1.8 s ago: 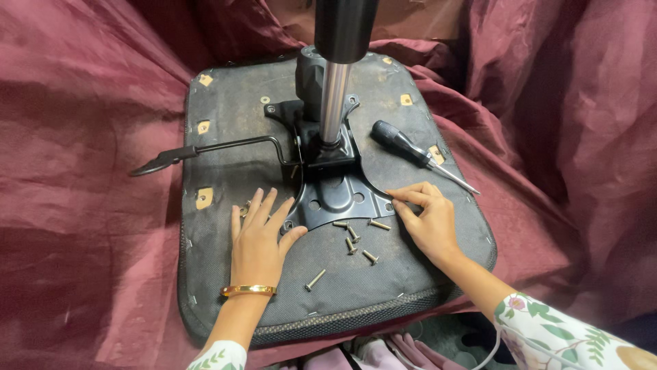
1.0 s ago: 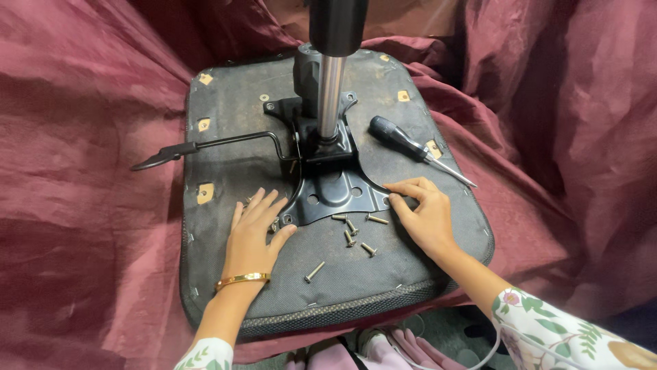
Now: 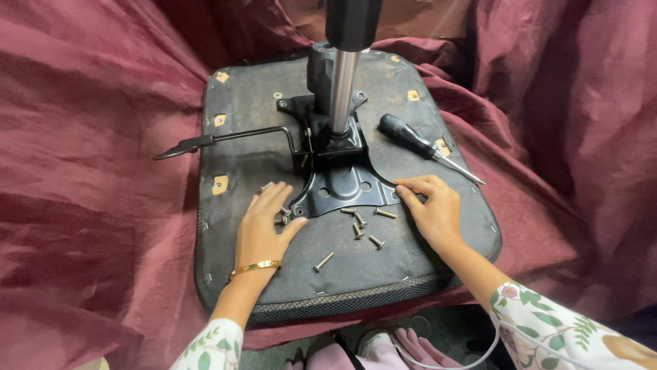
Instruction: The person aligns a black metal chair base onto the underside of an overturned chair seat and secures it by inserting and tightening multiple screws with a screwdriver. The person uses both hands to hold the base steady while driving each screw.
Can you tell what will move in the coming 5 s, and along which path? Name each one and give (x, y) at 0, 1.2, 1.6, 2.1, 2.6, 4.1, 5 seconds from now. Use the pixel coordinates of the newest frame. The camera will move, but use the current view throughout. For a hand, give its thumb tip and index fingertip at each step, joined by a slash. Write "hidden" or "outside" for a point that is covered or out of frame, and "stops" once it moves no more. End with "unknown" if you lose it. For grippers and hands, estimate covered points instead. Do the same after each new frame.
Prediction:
black-handled screwdriver: (426, 149) (426, 149) (426, 149) (426, 149) (426, 149) (430, 121) (430, 126)
left hand: (304, 220)/(289, 187) (405, 191)/(401, 186) (402, 188)/(397, 185) (408, 194)/(403, 192) (406, 197)/(401, 195) (447, 108)/(433, 86) (429, 140)/(422, 107)
right hand: (401, 188)/(399, 179) (418, 191)/(411, 182) (417, 194)/(411, 181) (419, 193)/(412, 181) (417, 194)/(410, 182) (441, 123)/(435, 102) (440, 129)/(435, 107)

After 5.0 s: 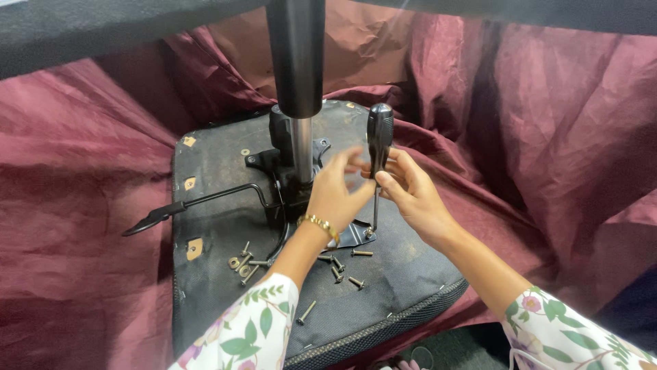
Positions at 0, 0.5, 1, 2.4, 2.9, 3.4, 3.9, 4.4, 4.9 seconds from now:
black-handled screwdriver: (378, 164) (380, 165) (379, 166) (385, 177) stops
left hand: (373, 182)/(363, 153) (373, 238)/(372, 227) (374, 237)/(373, 227) (399, 172)/(394, 136) (396, 176)/(385, 134) (396, 176)/(385, 139) (399, 178)/(382, 138) (394, 169)/(375, 127) (395, 162)/(387, 119)
right hand: (379, 173)/(373, 152) (382, 172)/(374, 152) (381, 175)/(375, 152) (407, 147)/(409, 100) (380, 151)/(390, 122) (387, 145)/(398, 122) (391, 141)/(400, 122) (391, 140)/(394, 121) (396, 137)/(393, 119)

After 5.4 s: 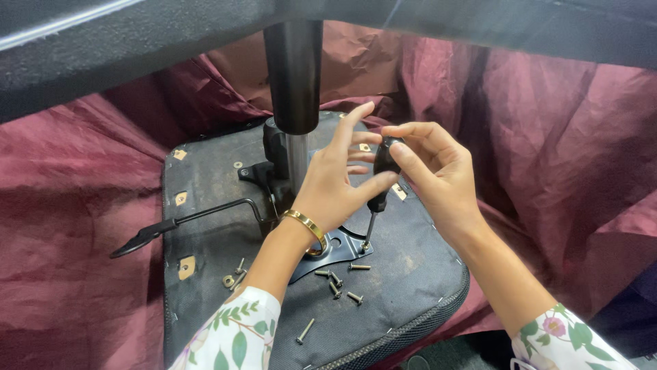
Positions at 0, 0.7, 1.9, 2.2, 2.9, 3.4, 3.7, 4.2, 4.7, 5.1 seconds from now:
left hand: (400, 180)/(370, 99) (393, 172)/(367, 122) (409, 163)/(386, 135) (405, 165)/(380, 137) (399, 160)/(379, 132) (398, 166)/(372, 139) (391, 160)/(367, 133) (393, 161)/(370, 126) (397, 165)/(374, 130) (395, 160)/(371, 119)
right hand: (396, 149)/(393, 135) (388, 145)/(385, 133) (393, 149)/(388, 134) (398, 141)/(385, 128) (395, 145)/(388, 130) (392, 146)/(390, 123) (382, 151)/(382, 135) (389, 147)/(386, 129) (391, 145)/(385, 132) (386, 144)/(381, 131)

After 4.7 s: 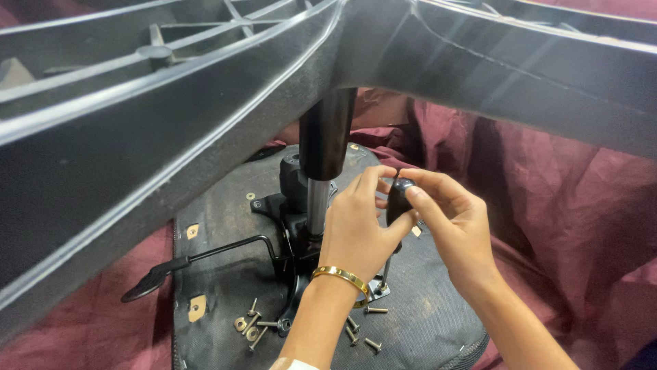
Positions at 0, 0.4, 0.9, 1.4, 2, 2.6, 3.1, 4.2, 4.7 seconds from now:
left hand: (420, 215)/(395, 177) (417, 210)/(391, 166) (414, 213)/(385, 183) (418, 226)/(394, 194) (420, 222)/(397, 192) (424, 220)/(398, 181) (423, 222)/(393, 183) (425, 226)/(409, 195) (428, 232)/(408, 188)
right hand: (413, 193)/(404, 176) (408, 192)/(400, 175) (406, 194)/(404, 173) (404, 200)/(407, 181) (413, 199)/(410, 175) (418, 201)/(421, 183) (418, 200)/(413, 181) (410, 205)/(415, 184) (424, 203)/(423, 186)

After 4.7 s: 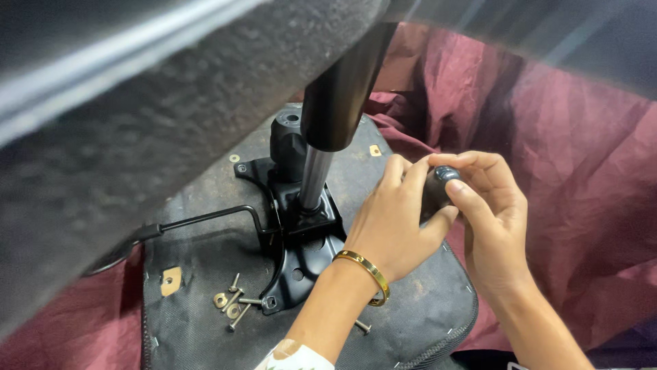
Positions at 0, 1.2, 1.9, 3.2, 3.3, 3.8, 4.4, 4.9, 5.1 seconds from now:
black-handled screwdriver: (428, 211) (419, 212) stops
left hand: (450, 215)/(432, 166) (451, 215)/(431, 173) (445, 211)/(433, 174) (450, 211)/(430, 169) (448, 210)/(427, 174) (451, 209)/(427, 167) (450, 205)/(426, 172) (445, 207)/(430, 167) (440, 212)/(423, 177)
right hand: (455, 185)/(455, 166) (452, 192)/(459, 156) (453, 185)/(454, 156) (439, 187)/(441, 167) (435, 188)/(441, 169) (432, 187)/(438, 166) (430, 185)/(434, 164) (430, 187)/(436, 168) (429, 189)/(442, 171)

